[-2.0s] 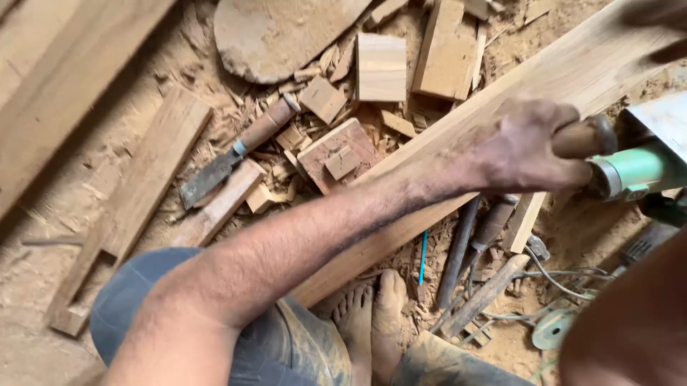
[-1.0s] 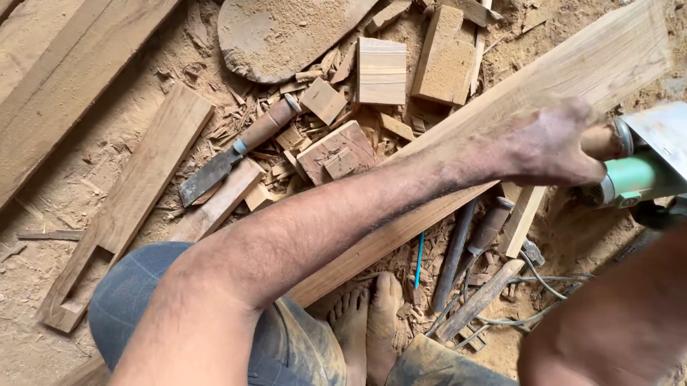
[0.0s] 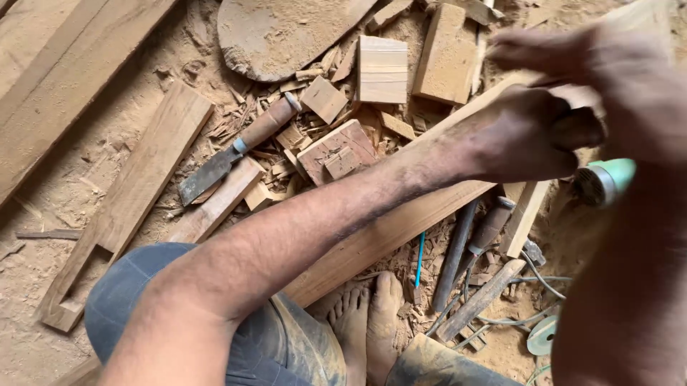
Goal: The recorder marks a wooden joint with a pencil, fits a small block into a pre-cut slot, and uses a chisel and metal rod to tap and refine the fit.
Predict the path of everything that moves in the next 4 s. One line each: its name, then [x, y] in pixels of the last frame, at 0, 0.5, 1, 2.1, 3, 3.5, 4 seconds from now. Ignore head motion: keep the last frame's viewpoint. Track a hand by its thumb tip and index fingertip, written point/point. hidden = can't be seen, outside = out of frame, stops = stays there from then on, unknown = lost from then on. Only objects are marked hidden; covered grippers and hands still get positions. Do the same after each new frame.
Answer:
wooden-handled chisel with metal end ring: [572, 129] [603, 126] [563, 138] [461, 233] [452, 268] [462, 279] [458, 253]
dark metal rod: [454, 254] [454, 254] [454, 254] [454, 254] [454, 254] [467, 264] outside
left hand: [568, 156]/[574, 142] [593, 165]/[587, 131] [574, 164]/[571, 143] [511, 268]/[501, 235] [495, 300]/[495, 281] [500, 309]/[502, 292] [491, 288]/[486, 268]
right hand: [565, 48]/[489, 53] [566, 68]/[504, 72] [598, 59]/[507, 60] outside/[656, 108] [442, 252]/[450, 246] [441, 259]/[443, 252] [559, 332]/[567, 328]

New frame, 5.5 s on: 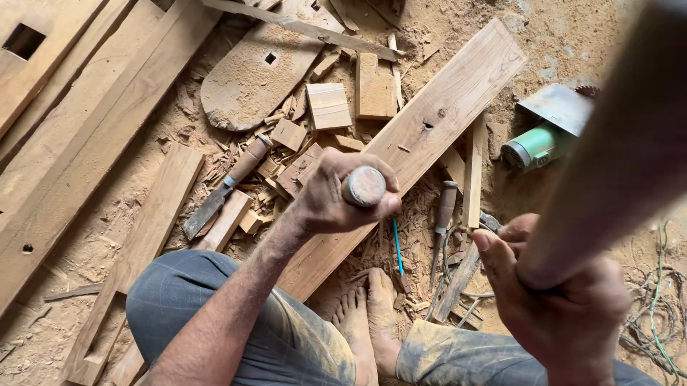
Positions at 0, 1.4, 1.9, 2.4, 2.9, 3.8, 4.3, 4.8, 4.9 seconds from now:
wooden-handled chisel with metal end ring: [363, 187] [353, 151] [348, 168] [329, 152] [329, 152] [335, 159] [305, 129] [321, 150] [328, 162]
dark metal rod: [612, 161] [424, 248] [398, 246] [398, 249] [397, 248] [399, 245] [397, 242] [416, 237] [430, 231]
left hand: [395, 198]/[389, 189] [392, 173]/[383, 142] [381, 175]/[374, 165] [358, 155]/[355, 146] [355, 153]/[355, 141] [360, 159]/[358, 142] [339, 136]/[325, 105] [359, 148]/[356, 134] [372, 161]/[365, 154]
right hand: [487, 242]/[502, 247] [407, 275]/[417, 275] [386, 272]/[396, 261] [387, 273]/[396, 257] [389, 272]/[398, 256] [391, 269]/[400, 255] [390, 266]/[399, 257] [399, 261]/[413, 265] [408, 260]/[421, 265]

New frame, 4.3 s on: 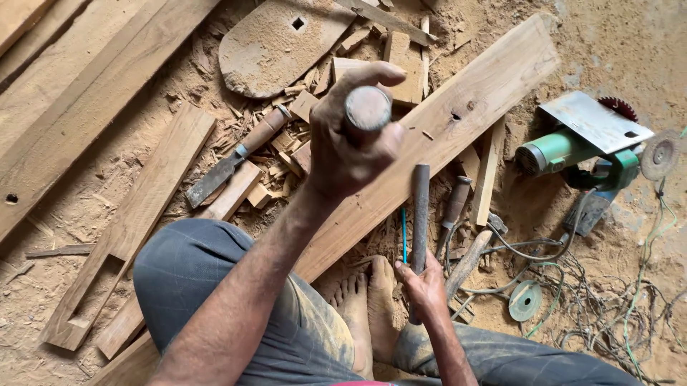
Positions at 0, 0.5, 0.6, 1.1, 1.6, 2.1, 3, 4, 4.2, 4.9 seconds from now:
wooden-handled chisel with metal end ring: [365, 114] [381, 139] [386, 153] [414, 179] [430, 174] [382, 181] [420, 188] [407, 126] [408, 131] [406, 203]
dark metal rod: [419, 242] [447, 234] [467, 229] outside [468, 173] [497, 172] [437, 172] [441, 224] [440, 227] hidden
left hand: [398, 126]/[396, 91] [425, 143]/[423, 128] [436, 159]/[428, 150] [454, 182]/[446, 169] [465, 187]/[458, 166] [427, 196]/[409, 187] [452, 205]/[450, 191] [458, 158]/[427, 100] [456, 147]/[440, 110] [498, 240]/[488, 228]
right hand: [397, 263]/[407, 255] [415, 261]/[427, 266] [428, 261]/[440, 268] [522, 279]/[571, 290] [497, 238]/[519, 233] [491, 245]/[508, 250] [491, 241]/[499, 237] [441, 257]/[448, 251] [428, 231]/[430, 225] [379, 171]/[385, 147]

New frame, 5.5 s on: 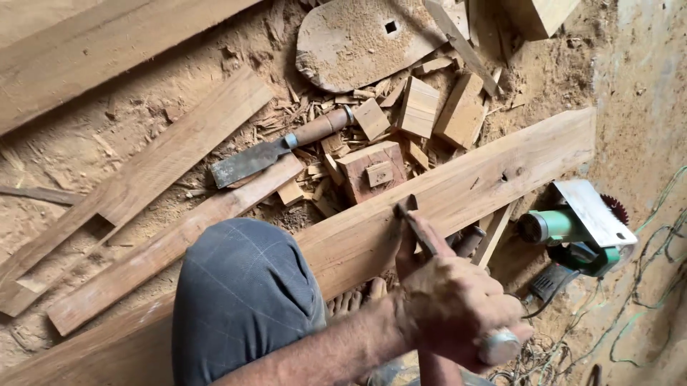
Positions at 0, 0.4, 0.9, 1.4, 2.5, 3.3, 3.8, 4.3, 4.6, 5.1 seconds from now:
wooden-handled chisel with metal end ring: [435, 251] [455, 247] [457, 250] [455, 248] [440, 249] [426, 265] [421, 265] [520, 230] [527, 206] [527, 194]
left hand: [517, 330]/[488, 322] [551, 338]/[516, 323] [561, 358]/[522, 334] [555, 349]/[511, 333] [533, 341]/[490, 330] [530, 345]/[480, 337] [526, 348]/[473, 341] [524, 248]/[543, 231] [517, 220]/[529, 198] [516, 193]/[522, 180]
right hand: [406, 231]/[442, 207] [421, 218]/[433, 209] [426, 217]/[431, 209] [425, 218]/[430, 208] [409, 223]/[415, 212] [400, 229]/[407, 215] [420, 213]/[423, 209] [470, 216]/[465, 219] [634, 185]/[597, 160] [628, 170]/[572, 156]

